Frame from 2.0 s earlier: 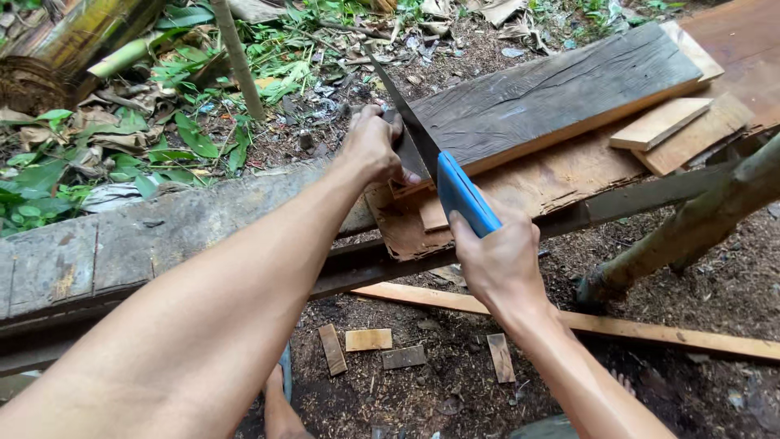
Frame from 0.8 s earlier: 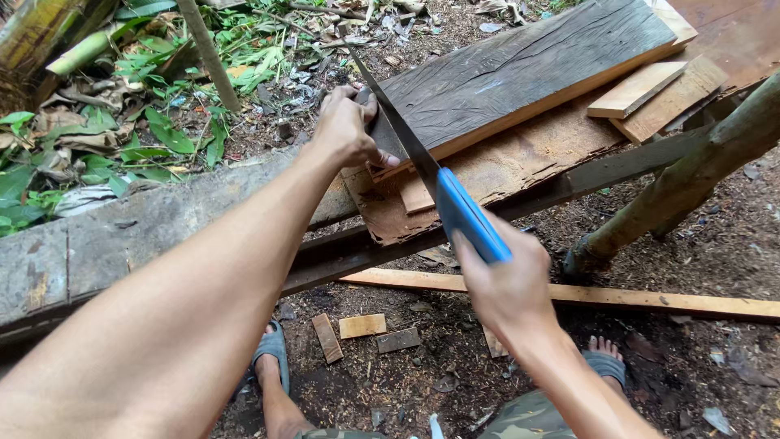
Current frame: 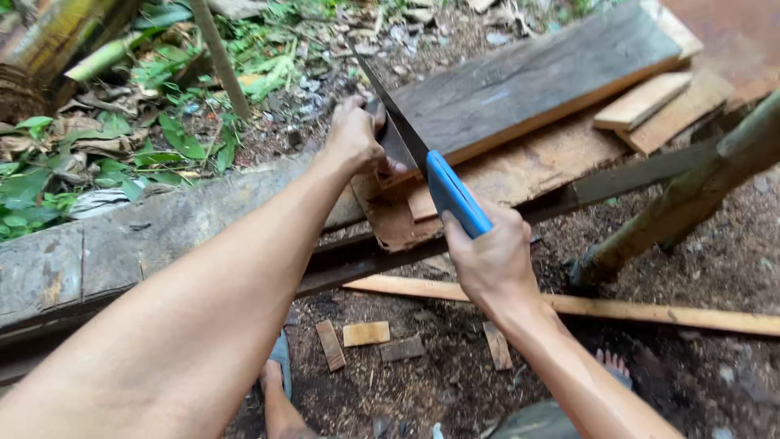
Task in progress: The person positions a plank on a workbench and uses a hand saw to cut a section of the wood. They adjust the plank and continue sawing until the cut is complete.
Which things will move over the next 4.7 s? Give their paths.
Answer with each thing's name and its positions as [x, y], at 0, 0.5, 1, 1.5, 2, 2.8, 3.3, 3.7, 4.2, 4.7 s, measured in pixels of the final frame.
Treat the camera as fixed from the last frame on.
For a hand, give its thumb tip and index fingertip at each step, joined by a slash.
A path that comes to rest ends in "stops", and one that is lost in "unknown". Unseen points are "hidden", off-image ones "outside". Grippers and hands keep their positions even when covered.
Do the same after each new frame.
hand saw with blue handle: [430, 160] [440, 193] [448, 222] [428, 178] [423, 162] [456, 219] [442, 203] [432, 184] [448, 196] [454, 224]
right hand: [451, 220]/[450, 223] [458, 245]/[465, 208] [468, 280]/[477, 241] [450, 238]/[454, 200] [441, 218]/[441, 210] [477, 279]/[485, 239] [460, 263]/[466, 224] [452, 242]/[460, 200] [467, 257]/[473, 219] [473, 280]/[484, 239]

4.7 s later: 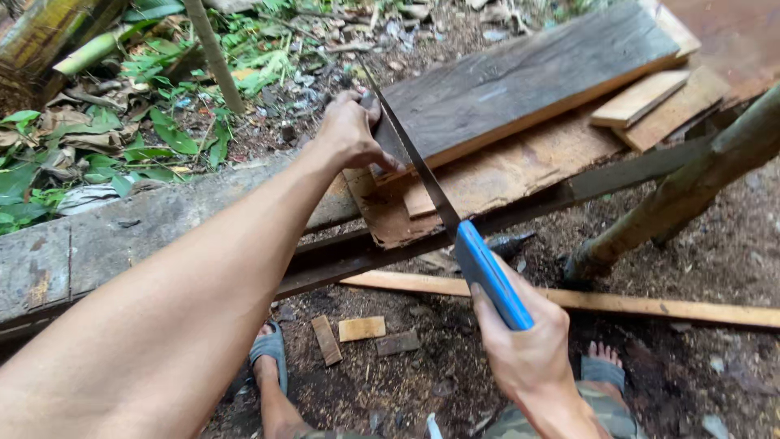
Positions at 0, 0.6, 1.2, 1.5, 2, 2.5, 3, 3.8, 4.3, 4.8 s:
hand saw with blue handle: [457, 226] [451, 214] [440, 193] [441, 191] [449, 206] [432, 186] [423, 148] [426, 155] stops
left hand: [404, 170]/[360, 125] [417, 157]/[365, 120] [405, 165]/[366, 114] [404, 159]/[363, 121] [400, 164]/[363, 114] [400, 182]/[364, 123] [409, 171]/[366, 115] [401, 168]/[365, 121] [397, 171]/[363, 125] [407, 162]/[364, 118]
right hand: [476, 285]/[487, 242] [470, 275]/[478, 233] [456, 254]/[466, 212] [460, 248]/[467, 208] [470, 263]/[478, 222] [455, 251]/[458, 213] [441, 203]/[439, 189] [449, 222]/[451, 224] [442, 214]/[438, 206] [449, 221]/[445, 215]

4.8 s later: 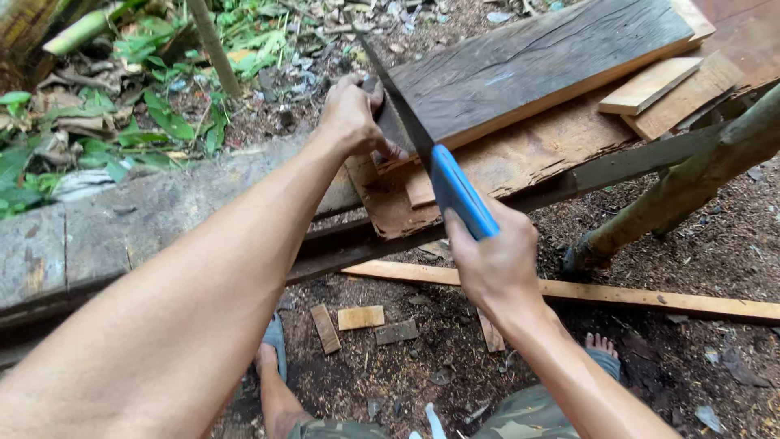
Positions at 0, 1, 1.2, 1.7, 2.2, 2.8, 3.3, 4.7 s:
hand saw with blue handle: [433, 152] [453, 199] [431, 143] [441, 179] [446, 185] [444, 181] [432, 138] [459, 189]
left hand: [409, 157]/[366, 111] [415, 150]/[368, 101] [416, 150]/[369, 108] [414, 127]/[369, 98] [412, 160]/[371, 108] [405, 164]/[364, 108] [407, 168]/[372, 112] [357, 106]/[325, 88]
right hand: [452, 215]/[448, 209] [467, 255]/[476, 212] [450, 206]/[453, 210] [460, 235]/[468, 195] [464, 243]/[468, 211] [462, 240]/[467, 202] [454, 199]/[456, 208] [481, 259]/[494, 208]

